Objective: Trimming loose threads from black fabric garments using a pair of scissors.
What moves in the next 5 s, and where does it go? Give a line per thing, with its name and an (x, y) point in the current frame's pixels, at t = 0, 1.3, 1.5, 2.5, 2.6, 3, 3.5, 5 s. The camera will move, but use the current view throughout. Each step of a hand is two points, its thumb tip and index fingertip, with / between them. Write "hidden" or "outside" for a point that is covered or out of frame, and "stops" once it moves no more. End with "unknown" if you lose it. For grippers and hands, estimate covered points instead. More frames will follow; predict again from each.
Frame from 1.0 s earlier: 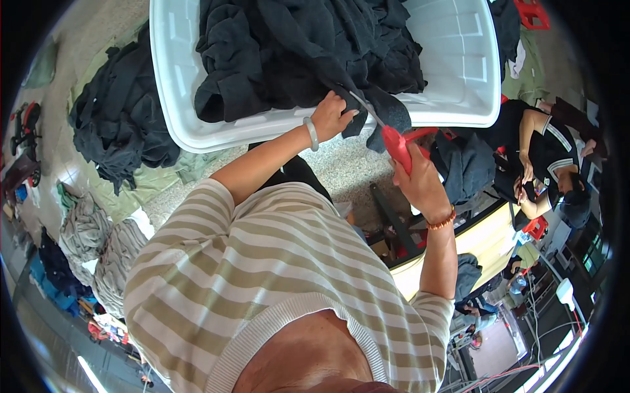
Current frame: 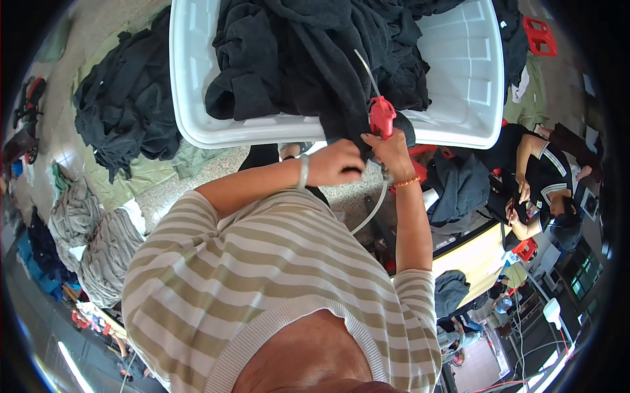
red air blow gun with metal nozzle: (381, 115) hidden hidden (375, 357) (357, 333) (375, 238) (359, 170) (387, 142)
black garment: (335, 69) (361, 120) (369, 197) (395, 365) (424, 306) stops
black garment: hidden hidden hidden hidden hidden (280, 53) (272, 51) (312, 36)
left hand: (356, 182)/(356, 174) (310, 252)/(344, 244) (272, 274)/(303, 281) (371, 344)/(392, 343) (367, 301)/(379, 295) (295, 93)/(291, 78) (267, 44)/(273, 30) (278, 45)/(261, 28)
right hand: (363, 137)/(372, 141) (338, 190)/(350, 176) (352, 184)/(374, 176) (372, 355)/(371, 357) (350, 333)/(350, 336) (365, 243)/(370, 244) (352, 173)/(357, 181) (378, 145)/(376, 155)

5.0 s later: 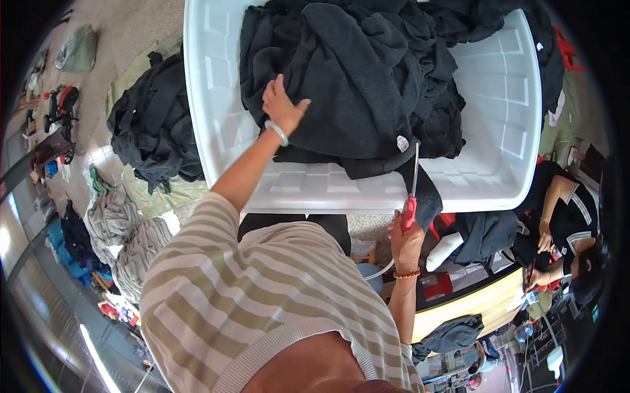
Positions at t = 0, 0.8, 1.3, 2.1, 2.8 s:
red air blow gun with metal nozzle: (408, 210) (416, 208) (421, 205) (427, 224) (398, 201)
black garment: (340, 88) (356, 95) (383, 101) (389, 101) (382, 89)
left hand: (304, 99)/(285, 80) (332, 117)/(318, 91) (389, 119)/(403, 112) (409, 130)/(415, 128) (385, 114)/(382, 109)
right hand: (399, 214)/(396, 222) (403, 212)/(400, 221) (408, 209)/(406, 220) (419, 232)/(428, 231) (393, 219)/(398, 219)

